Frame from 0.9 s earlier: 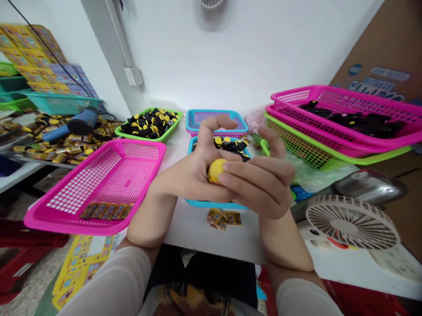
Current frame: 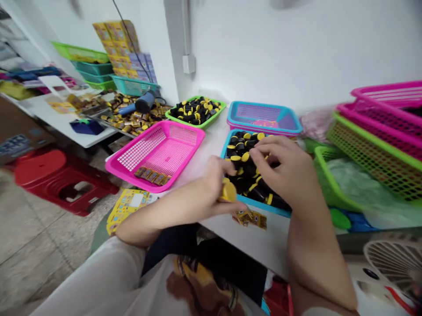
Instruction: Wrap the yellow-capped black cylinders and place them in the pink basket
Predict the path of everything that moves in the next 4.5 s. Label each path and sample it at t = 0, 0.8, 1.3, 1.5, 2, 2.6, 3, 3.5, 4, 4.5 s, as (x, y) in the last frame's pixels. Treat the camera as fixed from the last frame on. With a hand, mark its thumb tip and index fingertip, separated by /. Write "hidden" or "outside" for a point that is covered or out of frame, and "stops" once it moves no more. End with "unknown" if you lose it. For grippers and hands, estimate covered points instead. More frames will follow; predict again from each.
yellow-capped black cylinder in printed sleeve: (227, 190) (157, 176) (135, 171) stops
yellow-capped black cylinder: hidden hidden hidden (237, 162) (262, 161) (281, 149) (356, 121) (323, 134) (289, 130) (289, 140)
yellow printed sleeve wrapper: hidden hidden hidden hidden (240, 210) (245, 210) (292, 142) (290, 143) (267, 135) (273, 142)
left hand: (244, 205)/(228, 177) (143, 169)/(139, 164) (146, 161)/(145, 155) (182, 189)/(187, 183) (231, 216)/(241, 217) (248, 208)/(251, 205) (280, 143)/(305, 101) (290, 146)/(314, 88) (276, 144)/(290, 84) (280, 151)/(302, 121)
right hand: (254, 151)/(251, 159) (249, 177)/(247, 169) (235, 165)/(234, 150) (235, 169)/(233, 161) (256, 170)/(257, 157) (272, 157)/(275, 138) (364, 118)/(366, 92) (351, 124)/(316, 117) (291, 133)/(285, 113) (280, 143)/(285, 131)

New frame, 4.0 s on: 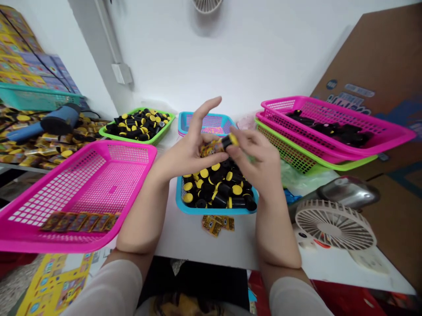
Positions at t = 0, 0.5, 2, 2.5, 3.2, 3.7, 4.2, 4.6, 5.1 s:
yellow-capped black cylinder: (228, 142) (229, 152) (214, 151) (213, 163) (227, 172) (222, 161) (199, 189) (144, 182) (120, 198)
yellow printed sleeve wrapper: (212, 148) (218, 155) (212, 155) hidden hidden hidden (196, 191) (139, 184) (121, 199)
left hand: (221, 156)/(218, 103) (226, 161)/(234, 135) (228, 168)/(221, 132) (234, 179)/(225, 125) (268, 175)/(235, 136) (248, 159)/(224, 124) (217, 203)/(200, 182) (156, 192)/(140, 177) (128, 207)/(129, 202)
right hand: (230, 145)/(221, 128) (223, 156)/(225, 143) (203, 170)/(207, 146) (208, 179)/(207, 163) (227, 180)/(217, 171) (222, 179)/(221, 161) (197, 196)/(201, 171) (180, 194)/(170, 169) (188, 198)/(189, 202)

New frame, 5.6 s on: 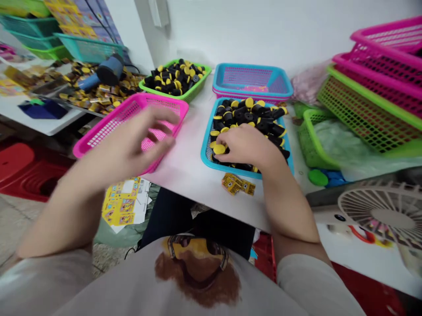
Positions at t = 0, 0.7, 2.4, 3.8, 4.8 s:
yellow-capped black cylinder: (220, 149) (258, 136) (397, 11) (334, 53) (293, 75)
yellow printed sleeve wrapper: hidden (233, 181) (282, 64) (280, 94) (273, 85)
left hand: (177, 142)/(183, 127) (224, 190)/(240, 189) (273, 74)/(260, 98) (279, 93)/(258, 115) (274, 103)/(292, 84)
right hand: (218, 154)/(221, 149) (243, 140)/(252, 131) (368, 39)/(382, 39) (329, 67)/(328, 63) (275, 77)/(289, 98)

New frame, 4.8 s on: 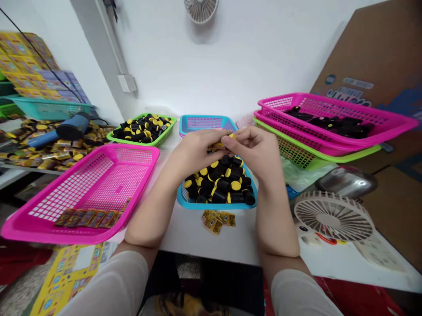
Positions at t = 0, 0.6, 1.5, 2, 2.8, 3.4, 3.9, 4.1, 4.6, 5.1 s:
yellow-capped black cylinder: (228, 140) (209, 132) (204, 146) (199, 155) (148, 198) (120, 202) (119, 206) stops
yellow printed sleeve wrapper: (218, 146) (208, 135) (201, 151) (195, 158) (142, 205) (120, 203) stops
yellow-capped black cylinder: hidden hidden hidden hidden hidden hidden (189, 185) (188, 182) (204, 166) (240, 136)
yellow printed sleeve wrapper: hidden hidden hidden hidden hidden hidden hidden (210, 215) (204, 227) (225, 148)
left hand: (225, 150)/(232, 137) (221, 136)/(211, 95) (221, 160)/(226, 122) (222, 176)/(235, 128) (165, 198)/(160, 191) (127, 202)/(124, 199) (179, 224)/(188, 215) (207, 228)/(216, 224) (194, 228)/(206, 224) (231, 149)/(215, 157)
right hand: (218, 139)/(233, 147) (214, 148)/(207, 121) (204, 166)/(198, 147) (203, 170)/(198, 159) (192, 192)/(172, 174) (200, 181)/(198, 181) (188, 188)/(185, 180) (186, 185)/(184, 181) (201, 171)/(197, 165) (235, 137)/(236, 132)

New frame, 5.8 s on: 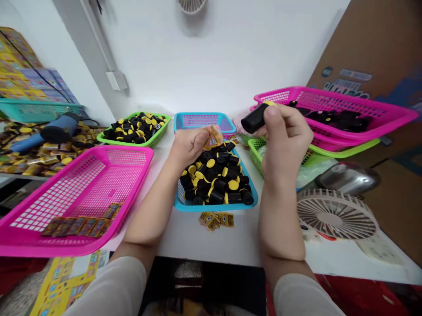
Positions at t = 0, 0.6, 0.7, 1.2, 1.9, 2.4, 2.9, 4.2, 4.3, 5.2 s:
yellow-capped black cylinder: (257, 118) (227, 132) (227, 131) (230, 130) (216, 140) (215, 139) (212, 154) (204, 157) (208, 155) (197, 181)
yellow printed sleeve wrapper: (213, 137) (208, 144) (208, 144) (205, 142) (199, 145) (202, 142) (201, 155) hidden hidden (187, 187)
left hand: (205, 131)/(200, 148) (203, 133)/(200, 155) (202, 131)/(203, 153) (228, 141)/(218, 152) (220, 152)/(217, 108) (210, 149)/(223, 105) (223, 159)/(216, 135) (230, 164)/(214, 128) (233, 158)/(214, 128) (209, 184)/(193, 146)
right hand: (268, 108)/(259, 110) (238, 122)/(234, 129) (235, 124)/(234, 128) (235, 129)/(235, 127) (215, 152)/(217, 144) (213, 150)/(215, 130) (215, 156)/(201, 148) (211, 165)/(200, 166) (214, 169)/(201, 165) (207, 161)/(205, 141)

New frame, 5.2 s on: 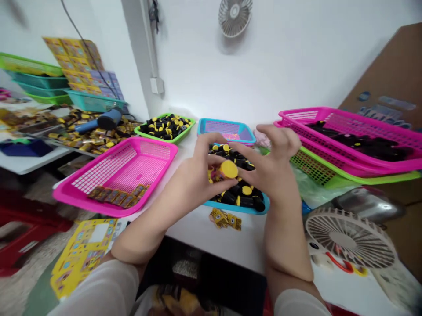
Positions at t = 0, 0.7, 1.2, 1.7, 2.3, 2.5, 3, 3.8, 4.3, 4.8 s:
yellow-capped black cylinder: (225, 171) (132, 185) stops
yellow printed sleeve wrapper: (218, 174) (132, 186) stops
yellow-capped black cylinder: hidden hidden hidden hidden (218, 168) (235, 157) (274, 133) (249, 149) (244, 151) (249, 145)
yellow printed sleeve wrapper: hidden hidden hidden hidden (218, 216) (226, 218) (235, 132) (234, 151) (234, 153) (241, 153)
left hand: (230, 179)/(224, 146) (135, 189)/(137, 183) unknown
right hand: (229, 162)/(231, 145) (225, 176)/(224, 170) (224, 180)/(219, 172) (219, 173)/(214, 171) (217, 168)/(214, 164) (233, 158)/(228, 150) (271, 136)/(277, 130) (250, 156)/(252, 143) (246, 151)/(250, 146) (254, 154)/(244, 136)

